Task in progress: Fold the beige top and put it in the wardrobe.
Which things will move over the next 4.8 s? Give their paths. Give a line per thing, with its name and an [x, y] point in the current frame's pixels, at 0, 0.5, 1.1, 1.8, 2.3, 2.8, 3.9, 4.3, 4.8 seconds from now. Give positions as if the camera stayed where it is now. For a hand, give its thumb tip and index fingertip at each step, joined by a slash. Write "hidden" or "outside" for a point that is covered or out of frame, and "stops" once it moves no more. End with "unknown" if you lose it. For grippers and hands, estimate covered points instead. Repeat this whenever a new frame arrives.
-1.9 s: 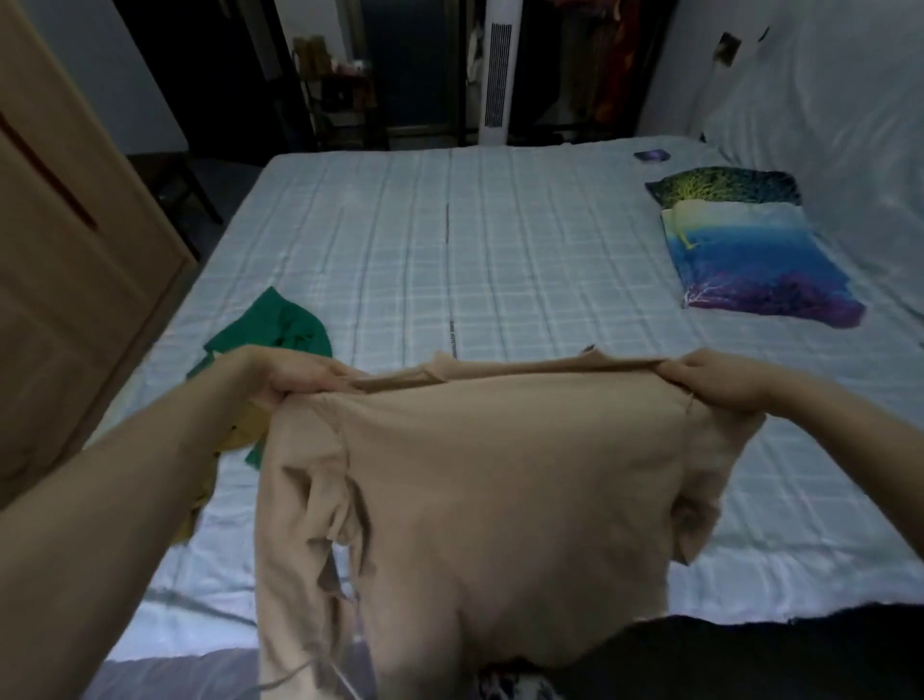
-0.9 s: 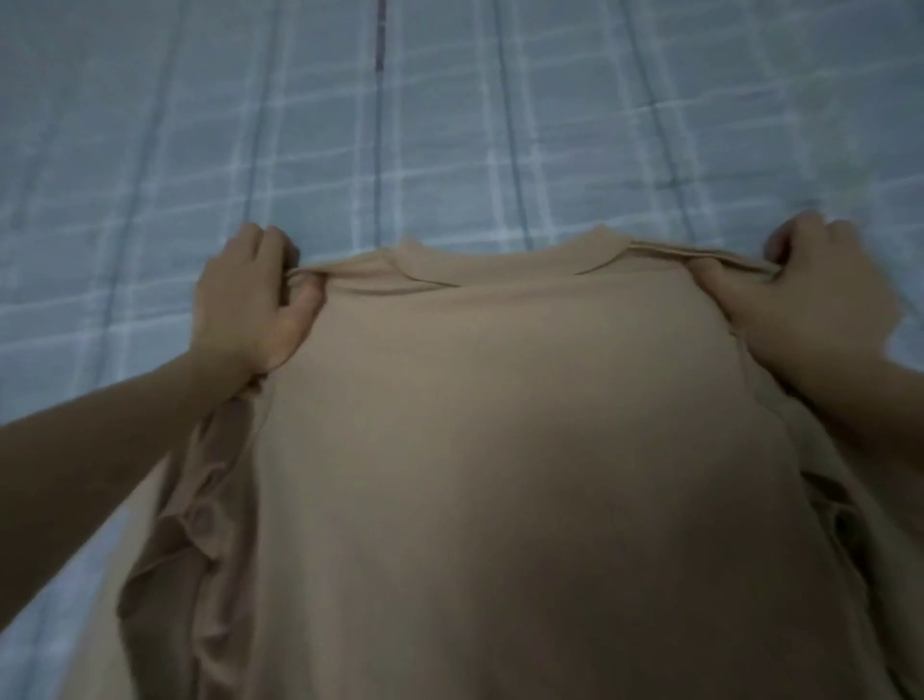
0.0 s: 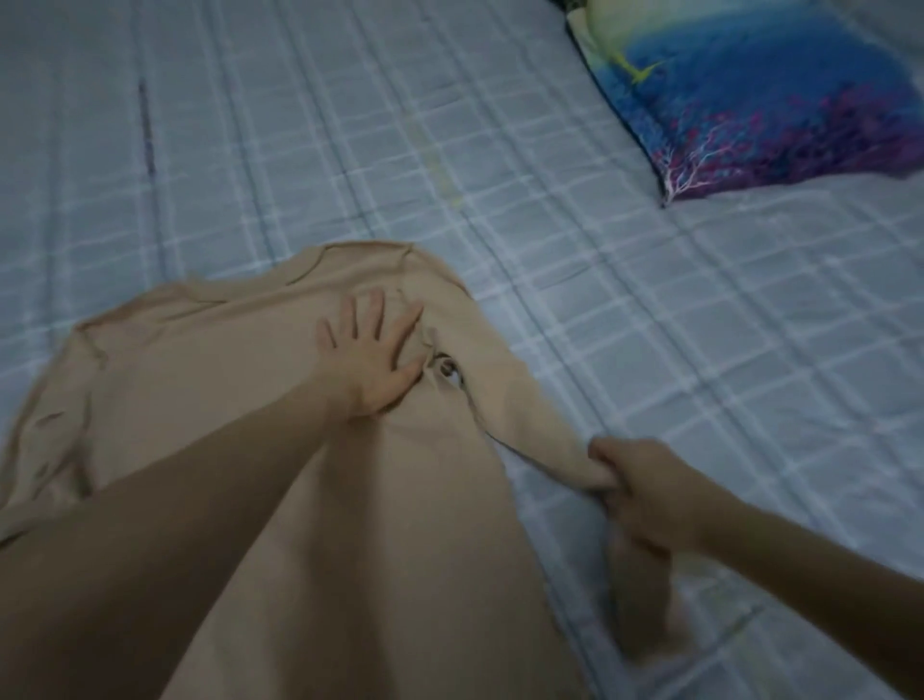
beige long-sleeved top: [325, 505] [402, 467] [426, 413] [372, 381] [292, 416] [270, 487] [131, 522] [128, 540] [201, 526]
left hand: [422, 355]/[416, 306] [448, 260]/[431, 256] [417, 206]/[411, 207] [640, 333]/[654, 291] [520, 186]/[565, 212] [65, 347]/[77, 363] outside outside outside
right hand: [600, 499]/[607, 486] [732, 280]/[739, 242] [792, 233]/[804, 242] [793, 222]/[798, 241] [517, 195]/[491, 145] [262, 380]/[276, 330] outside outside [51, 468]/[65, 451]

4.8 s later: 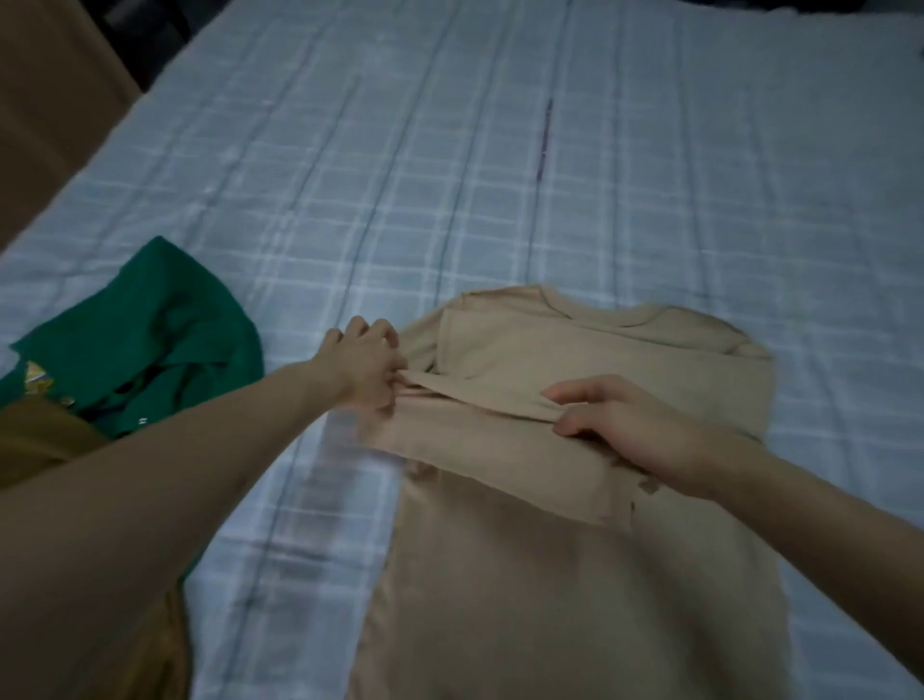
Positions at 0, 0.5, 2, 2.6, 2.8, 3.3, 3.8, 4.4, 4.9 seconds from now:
beige long-sleeved top: [577, 520] [590, 491] [592, 462] [598, 477] [605, 474] [598, 485] [603, 512] [617, 631] [596, 666]
left hand: [396, 397]/[403, 386] [404, 325]/[396, 340] [504, 307]/[500, 276] [506, 352]/[506, 348] [532, 316]/[533, 316] [505, 341]/[514, 318] [480, 335]/[489, 334] [469, 475]/[452, 481] [476, 540]/[454, 536]
right hand: [544, 431]/[525, 412] [675, 391]/[715, 418] [700, 331]/[715, 297] [707, 397]/[696, 386] [708, 357]/[697, 339] [726, 380]/[706, 359] [775, 377]/[786, 373] [821, 583]/[806, 545] [759, 641]/[760, 603]

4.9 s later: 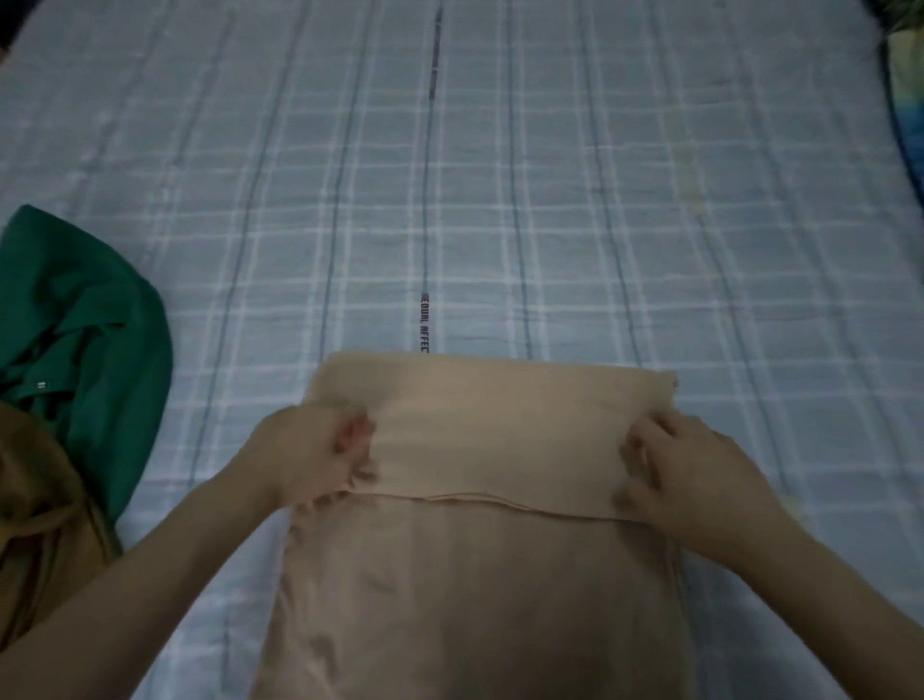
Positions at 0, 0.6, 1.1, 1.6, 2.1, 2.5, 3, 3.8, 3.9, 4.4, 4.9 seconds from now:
beige long-sleeved top: [484, 527] [477, 494] [488, 494] [488, 516] [485, 520] [487, 525] [494, 516] [504, 541] [503, 543] [488, 535] [491, 536]
left hand: [369, 439]/[355, 442] [449, 405]/[456, 365] [370, 380]/[373, 342] [494, 466]/[510, 418] [273, 366]/[337, 345] [338, 404]/[381, 355] [343, 354]/[348, 354] [286, 612]/[356, 533] [296, 622]/[355, 535] [422, 504]/[428, 449] [344, 474]/[349, 429]
right hand: [625, 481]/[634, 453] [490, 412]/[509, 368] [629, 395]/[645, 357] [521, 438]/[529, 389] [585, 441]/[593, 393] [595, 430]/[589, 381] [641, 378]/[637, 358] [684, 653]/[667, 629] [658, 641]/[663, 613] [481, 522]/[485, 466] [620, 515]/[629, 466]

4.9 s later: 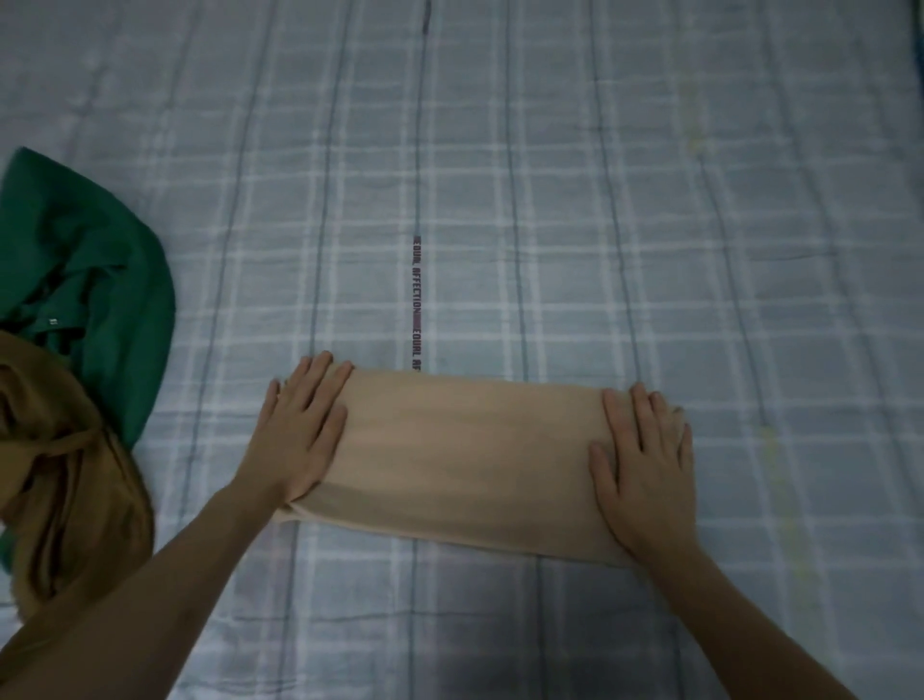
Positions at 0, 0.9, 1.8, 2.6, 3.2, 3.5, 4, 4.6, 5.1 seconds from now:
beige long-sleeved top: [476, 462] [501, 469] [474, 471] [334, 457] [319, 444] [341, 451] [350, 452] [354, 485] outside
left hand: [339, 404]/[344, 365] [496, 460]/[490, 401] [459, 441]/[440, 386] [291, 429]/[272, 422] [270, 427]/[256, 393] [342, 373]/[360, 343] [288, 368]/[308, 336] [326, 450]/[337, 407] outside
right hand: [599, 443]/[611, 400] [601, 438]/[630, 406] [541, 424]/[555, 394] [382, 400]/[363, 357] [329, 459]/[346, 388] [363, 436]/[395, 377] [413, 399]/[412, 364] [394, 462]/[401, 412] outside

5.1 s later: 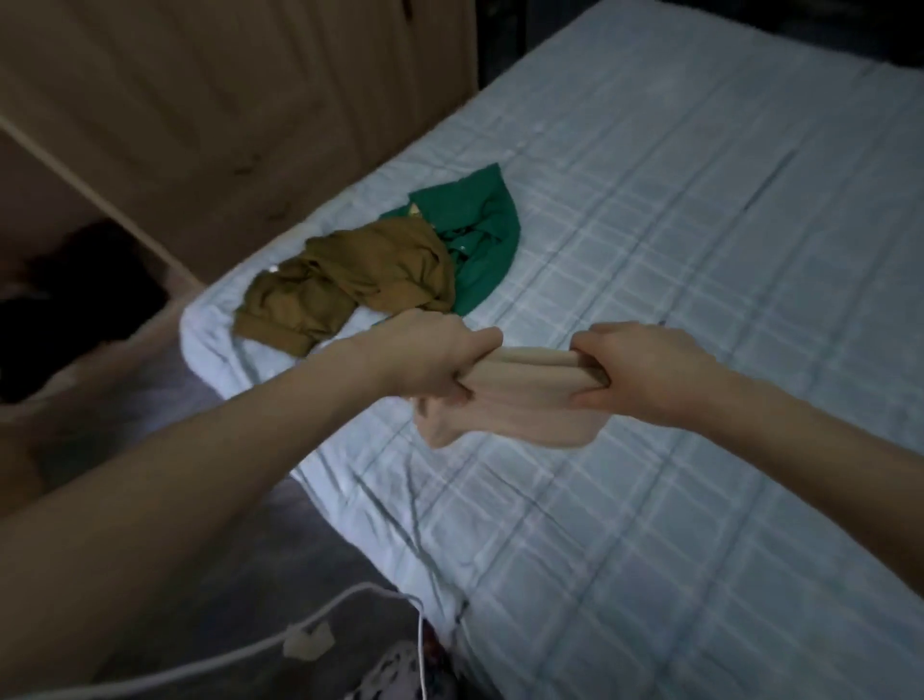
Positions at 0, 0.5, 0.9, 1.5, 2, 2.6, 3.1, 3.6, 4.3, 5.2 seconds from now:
beige long-sleeved top: [513, 397] outside outside outside outside outside outside outside outside outside
left hand: [464, 396]/[478, 351] outside outside outside outside outside outside outside outside outside
right hand: [564, 399]/[591, 374] outside outside outside outside outside outside outside outside outside

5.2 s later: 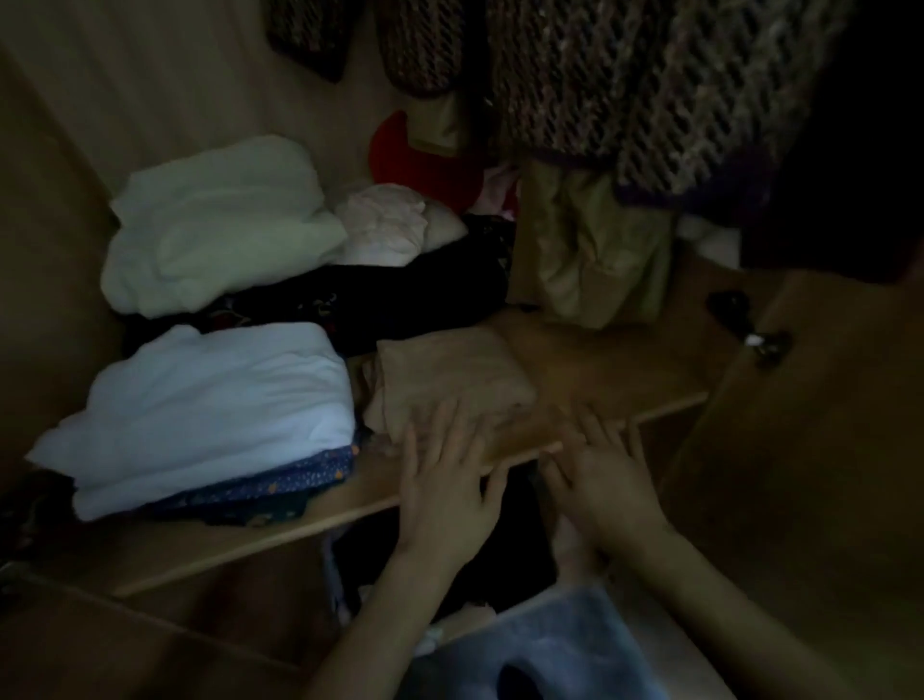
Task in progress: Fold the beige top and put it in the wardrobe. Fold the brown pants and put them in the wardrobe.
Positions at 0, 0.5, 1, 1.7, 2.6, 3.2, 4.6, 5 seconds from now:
left hand: [497, 461]/[488, 420] outside/[705, 647] outside unknown
right hand: [547, 458]/[556, 417] outside/[794, 672] unknown

